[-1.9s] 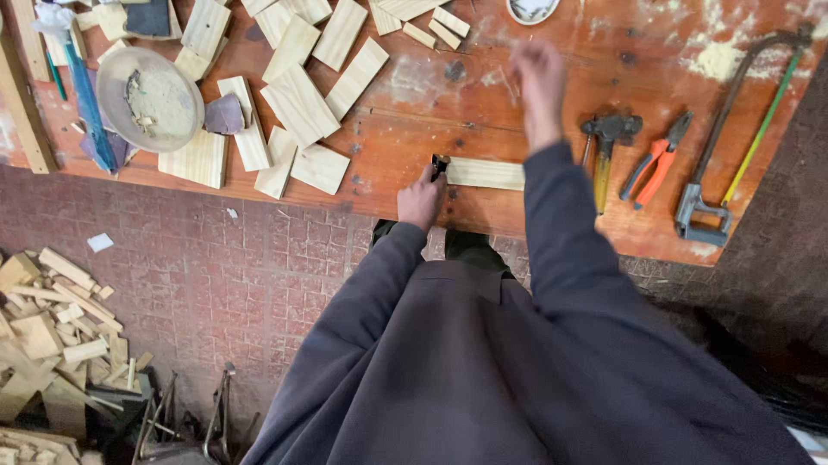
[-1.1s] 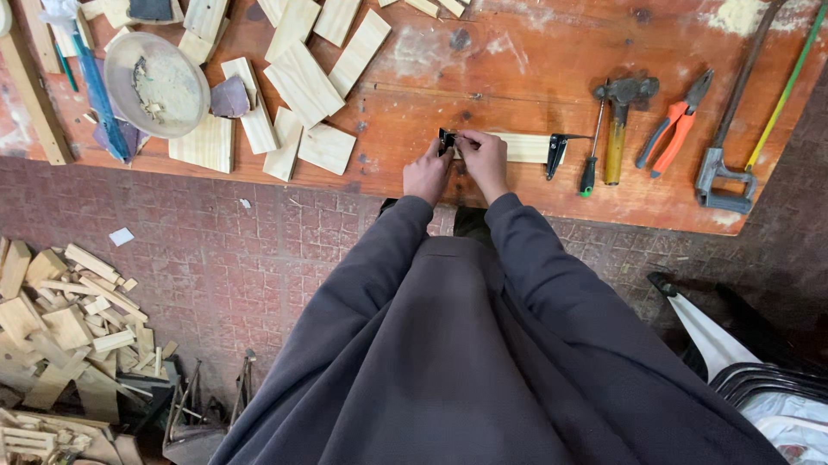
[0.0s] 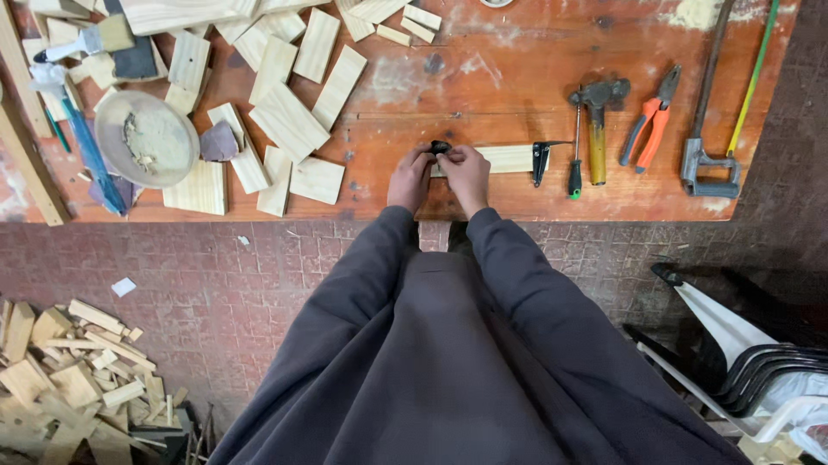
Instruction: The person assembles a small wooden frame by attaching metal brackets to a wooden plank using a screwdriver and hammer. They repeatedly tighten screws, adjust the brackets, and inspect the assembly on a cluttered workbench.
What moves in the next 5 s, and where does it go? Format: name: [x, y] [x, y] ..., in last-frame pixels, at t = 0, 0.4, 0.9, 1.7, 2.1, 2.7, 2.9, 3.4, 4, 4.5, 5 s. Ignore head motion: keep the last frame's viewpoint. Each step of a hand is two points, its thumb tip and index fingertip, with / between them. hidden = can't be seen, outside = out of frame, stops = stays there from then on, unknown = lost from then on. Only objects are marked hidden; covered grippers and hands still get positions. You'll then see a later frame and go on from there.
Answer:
screwdriver with green and black handle: [576, 161] [576, 161] [576, 161] [511, 199] [468, 167] [455, 174] [454, 170] stops
left hand: [430, 163]/[433, 162] [438, 157]/[436, 155] [440, 156]/[436, 159] [434, 160]/[430, 159] [435, 163]/[432, 160] [434, 162]/[429, 145] [431, 163]/[426, 144] [438, 162]/[431, 143] [440, 161]/[436, 159] [438, 160]/[432, 145] [439, 161]/[430, 141]
right hand: [440, 159]/[448, 156] [437, 159]/[446, 155] [554, 190]/[589, 173] [499, 202]/[509, 188] [455, 172]/[466, 157] [451, 178]/[452, 167] [467, 184]/[462, 177] [461, 180]/[475, 183] [471, 174]/[467, 169] [460, 185]/[451, 172] [459, 170]/[469, 170]

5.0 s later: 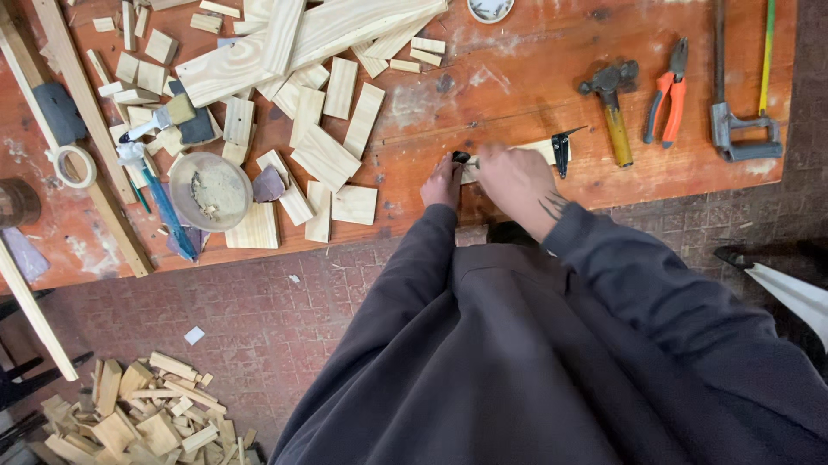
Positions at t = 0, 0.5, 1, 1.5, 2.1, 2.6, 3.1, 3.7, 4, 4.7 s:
screwdriver with green and black handle: [476, 164] [480, 167] [473, 168] [469, 169] [483, 170] [482, 169] [468, 167] [464, 171] [468, 165] [601, 168]
left hand: [462, 169]/[451, 152] [464, 168]/[453, 150] [466, 168]/[456, 152] [464, 169]/[455, 152] [467, 168]/[457, 154] [467, 168]/[456, 152] [465, 170]/[456, 152] [459, 173]/[453, 157] [463, 167]/[453, 153] [452, 173]/[433, 165]
right hand: [479, 166]/[489, 165] [486, 165]/[504, 170] [482, 179]/[487, 182] [481, 183]/[484, 193] [504, 182]/[506, 186] [487, 187]/[500, 192] [482, 184]/[493, 193] [463, 185]/[476, 200] [472, 177]/[488, 180] [611, 181]/[622, 184]

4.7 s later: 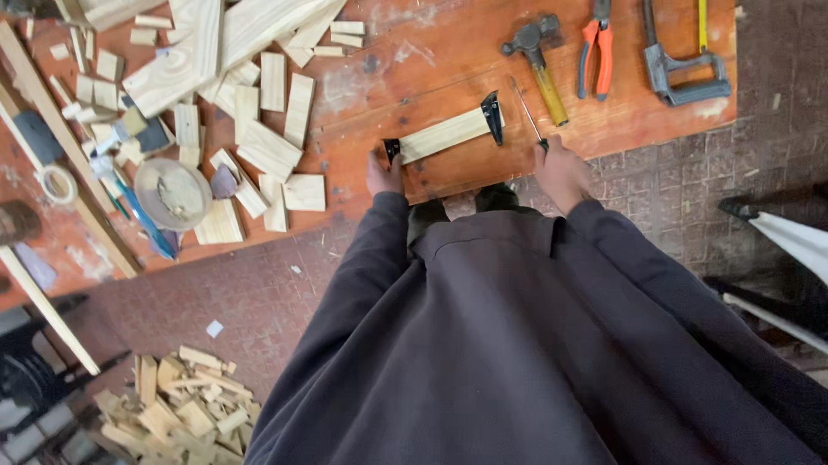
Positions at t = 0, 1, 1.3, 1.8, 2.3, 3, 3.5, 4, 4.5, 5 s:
screwdriver with green and black handle: [538, 134] [516, 127] [501, 135] stops
left hand: [396, 156]/[378, 150] [395, 159]/[382, 161] [378, 183]/[374, 161] [378, 188]/[378, 177] [381, 167]/[375, 158] [392, 162]/[384, 156] stops
right hand: [535, 148]/[550, 149] [490, 154]/[503, 161] [428, 40]/[429, 43] outside unknown

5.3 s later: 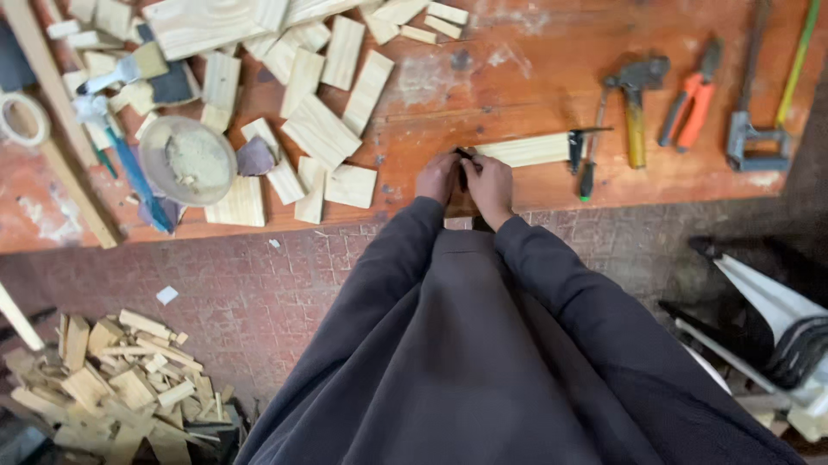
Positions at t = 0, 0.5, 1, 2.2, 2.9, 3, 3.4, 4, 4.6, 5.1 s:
screwdriver with green and black handle: [590, 161] [600, 160] [598, 207] [492, 176] [467, 175] [474, 180] [462, 185] [464, 182] [458, 166] [475, 168]
right hand: [464, 160]/[470, 169] [585, 182]/[610, 168] [584, 210]/[604, 197] [484, 177]/[495, 168] [474, 186]/[476, 187] [474, 183]/[491, 184] [464, 197]/[463, 188] [466, 195]/[466, 188] [478, 168]/[476, 175] [502, 165]/[492, 173]

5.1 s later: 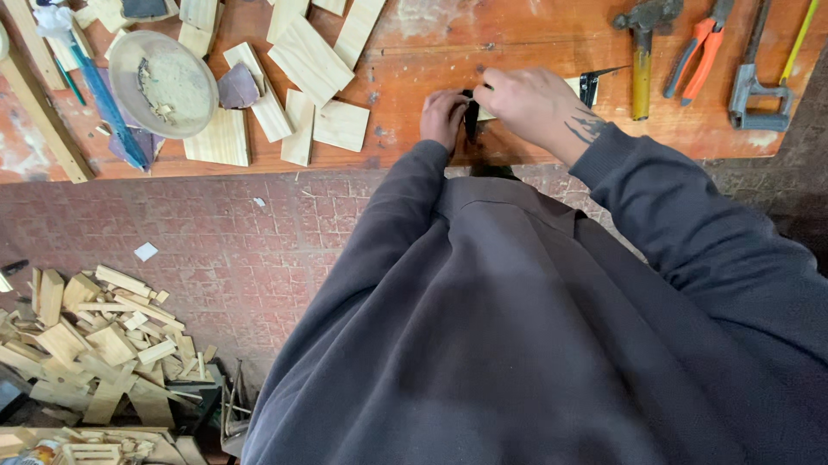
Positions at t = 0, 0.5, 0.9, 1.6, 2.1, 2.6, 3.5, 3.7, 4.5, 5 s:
screwdriver with green and black handle: [479, 93] [489, 105] [495, 104] [484, 106] [480, 102] [472, 98] hidden hidden [474, 111] [474, 114]
right hand: [508, 91]/[497, 98] [523, 109]/[517, 115] [518, 106]/[529, 125] [503, 121]/[501, 119] [501, 103]/[509, 119] [493, 111]/[492, 114] [488, 95]/[487, 104] [477, 109]/[473, 107] [498, 129]/[495, 144] [481, 139]/[473, 140]

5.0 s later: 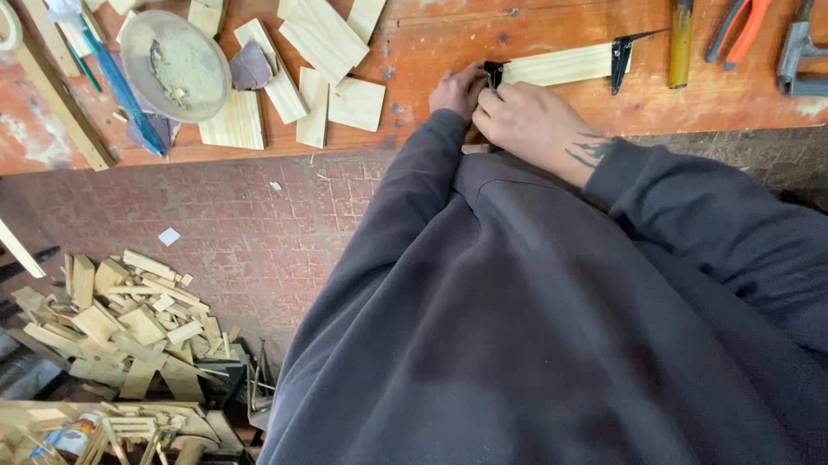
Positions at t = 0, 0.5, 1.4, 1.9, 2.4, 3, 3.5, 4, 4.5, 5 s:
left hand: [484, 81]/[486, 70] [491, 72]/[493, 65] [492, 69]/[492, 60] [491, 72]/[492, 71] [495, 69]/[490, 73] [496, 66]/[495, 55] [491, 53]/[490, 44] [493, 56]/[491, 51] [491, 58]/[493, 61] [501, 59]/[500, 55]
right hand: [500, 115]/[492, 116] [506, 101]/[494, 111] [517, 90]/[525, 97] [523, 82]/[517, 89] [503, 51]/[509, 54] [484, 67]/[486, 76] unknown

